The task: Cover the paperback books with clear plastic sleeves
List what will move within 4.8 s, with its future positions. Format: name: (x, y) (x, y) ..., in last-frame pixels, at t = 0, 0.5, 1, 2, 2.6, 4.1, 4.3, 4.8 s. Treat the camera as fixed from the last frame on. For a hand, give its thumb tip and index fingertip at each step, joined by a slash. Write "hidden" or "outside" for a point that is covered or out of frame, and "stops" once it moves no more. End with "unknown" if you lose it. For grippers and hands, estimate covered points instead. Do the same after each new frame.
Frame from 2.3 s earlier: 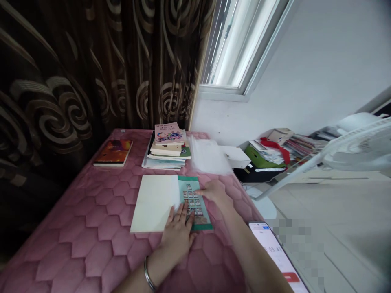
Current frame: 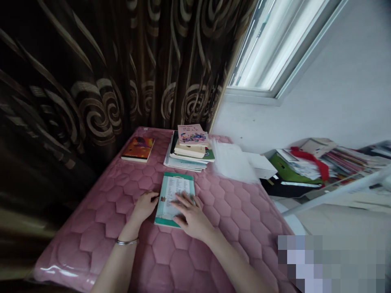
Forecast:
green paperback book in clear sleeve: (175, 199) (175, 199) (177, 198) (186, 167) (193, 181) (190, 191) stops
left hand: (156, 197)/(161, 195) (161, 213)/(163, 197) unknown
right hand: (174, 218)/(170, 204) (175, 220)/(170, 204) (173, 223)/(169, 203) (189, 176)/(191, 171) (204, 185)/(201, 176) (203, 191)/(200, 181) stops

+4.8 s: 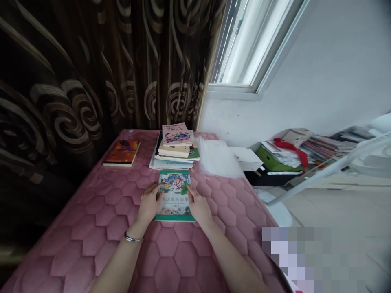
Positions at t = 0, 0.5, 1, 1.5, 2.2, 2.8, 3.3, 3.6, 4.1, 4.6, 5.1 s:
left hand: (160, 192)/(162, 184) (160, 191)/(163, 183) (156, 198)/(159, 191) (157, 201)/(156, 195) (155, 205)/(157, 197) (155, 204)/(162, 200) (156, 204)/(159, 194) (159, 208)/(166, 204) (167, 219)/(170, 223) (161, 217)/(162, 222) (162, 217)/(167, 218)
right hand: (190, 192)/(186, 185) (189, 191)/(185, 184) (190, 191)/(190, 185) (193, 195)/(191, 194) unknown

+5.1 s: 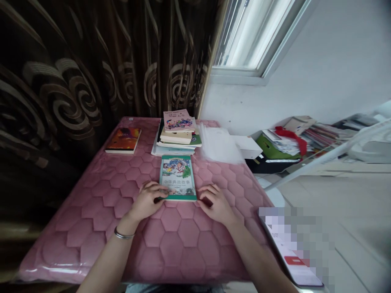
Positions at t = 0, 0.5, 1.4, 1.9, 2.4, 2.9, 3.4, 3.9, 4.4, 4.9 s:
green paperback book in clear sleeve: (178, 177) (177, 178) (177, 177) (177, 177) (171, 179) (173, 170) stops
left hand: (165, 198)/(170, 199) (170, 199)/(172, 203) (160, 191)/(161, 187) (163, 186)/(160, 178) (157, 167)/(160, 161) (158, 157)/(153, 152) (148, 178)/(149, 176) (154, 179)/(156, 177) (164, 183)/(167, 186) (154, 183)/(154, 185)
right hand: (200, 200)/(199, 201) (175, 201)/(175, 201) (198, 198)/(192, 198) (188, 179)/(189, 178) (189, 173)/(187, 167) (192, 170)/(189, 166) (192, 173)/(188, 168) (194, 175)/(190, 172) (169, 185)/(169, 186) (187, 183)/(186, 187)

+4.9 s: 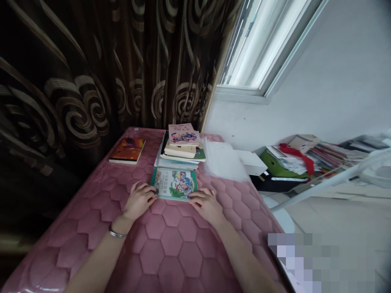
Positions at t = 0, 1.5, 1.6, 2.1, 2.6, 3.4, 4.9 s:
green paperback book in clear sleeve: (175, 184) (175, 183) (174, 183) (175, 183) (174, 183) (173, 188) (175, 193)
left hand: (156, 196)/(156, 199) (164, 197)/(166, 201) (160, 197)/(163, 201) (152, 194)/(155, 199) (145, 189)/(148, 185) (157, 189)/(151, 187) (157, 194)/(160, 191)
right hand: (190, 200)/(189, 204) (175, 199)/(177, 202) (179, 199)/(181, 202) (196, 200)/(191, 202) (200, 203)/(192, 203) (201, 198)/(195, 199) (191, 201)/(188, 200)

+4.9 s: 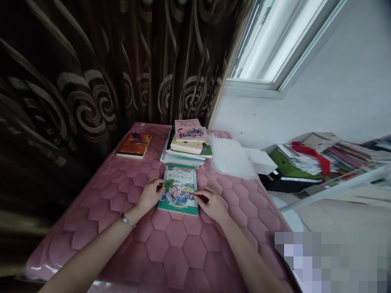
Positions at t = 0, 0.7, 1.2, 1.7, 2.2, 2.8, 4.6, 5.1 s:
left hand: (163, 188)/(166, 185) (161, 199)/(165, 200) (171, 212)/(175, 211) (163, 211)/(165, 212) (157, 211)/(165, 210) (177, 212)/(175, 214) (169, 189)/(168, 189) (173, 170)/(174, 170)
right hand: (196, 196)/(193, 195) (194, 198)/(190, 195) (176, 213)/(176, 214) (190, 214)/(189, 217) (195, 216)/(191, 218) (179, 213)/(181, 215) (203, 205)/(200, 208) (207, 184)/(204, 185)

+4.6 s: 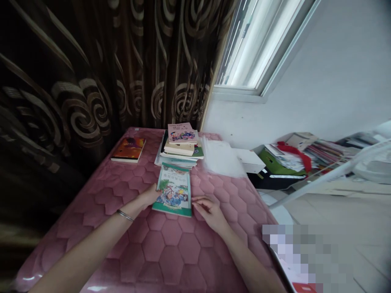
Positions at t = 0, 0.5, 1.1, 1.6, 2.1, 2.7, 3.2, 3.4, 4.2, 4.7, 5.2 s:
left hand: (164, 191)/(163, 191) (168, 173)/(169, 172) (169, 172)/(170, 168) (170, 201)/(173, 199) (174, 199)/(175, 201) (157, 198)/(157, 201) (171, 202)/(175, 196) (174, 199)/(176, 199) (153, 197)/(155, 200) (153, 197)/(155, 199) (154, 198)/(158, 198)
right hand: (196, 204)/(193, 207) (200, 185)/(197, 185) (201, 184)/(198, 185) (202, 186)/(200, 185) (179, 200)/(178, 202) (198, 200)/(199, 202) (186, 202)/(184, 196) (177, 201)/(175, 200) (199, 200)/(200, 202) (198, 195)/(198, 197) (183, 174)/(184, 171)

